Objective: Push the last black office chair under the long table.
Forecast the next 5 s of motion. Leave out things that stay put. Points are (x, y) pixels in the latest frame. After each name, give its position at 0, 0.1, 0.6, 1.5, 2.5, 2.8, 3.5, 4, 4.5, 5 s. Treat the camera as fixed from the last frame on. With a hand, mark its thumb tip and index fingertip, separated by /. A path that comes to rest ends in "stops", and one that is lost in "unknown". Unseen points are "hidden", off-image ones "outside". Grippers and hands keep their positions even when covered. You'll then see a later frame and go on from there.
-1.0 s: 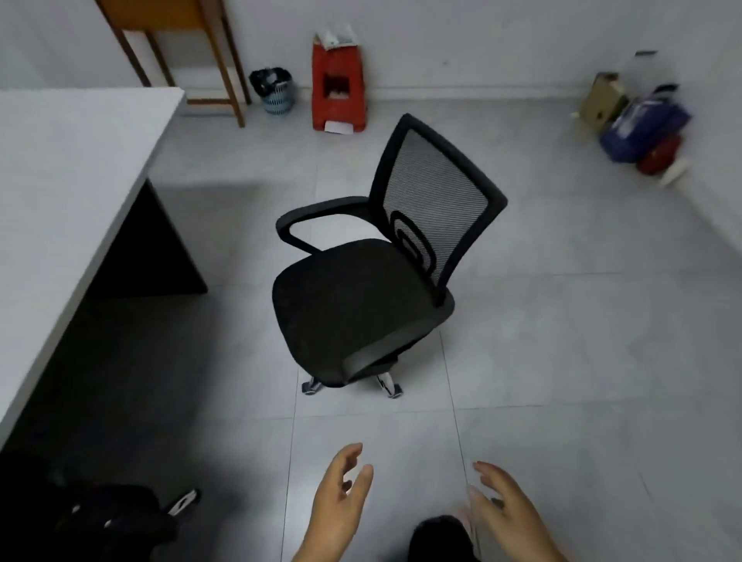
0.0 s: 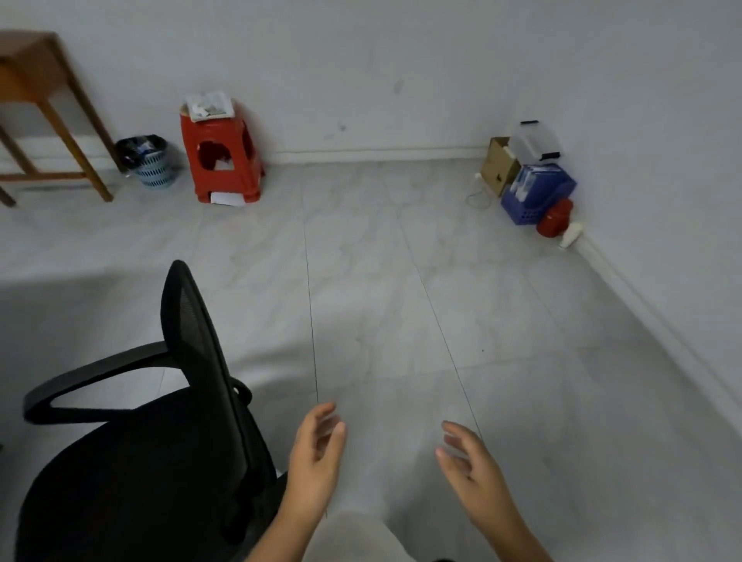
black mesh office chair: (174, 452) (174, 452) (174, 452) (93, 467) outside outside outside outside outside outside
left hand: (340, 426)/(338, 407) (343, 400)/(341, 382) (283, 319)/(273, 301) (125, 429)/(96, 462) outside outside outside outside outside outside
right hand: (433, 460)/(435, 435) (428, 431)/(427, 408) (360, 277)/(350, 269) (146, 360)/(124, 332) outside outside outside outside outside outside

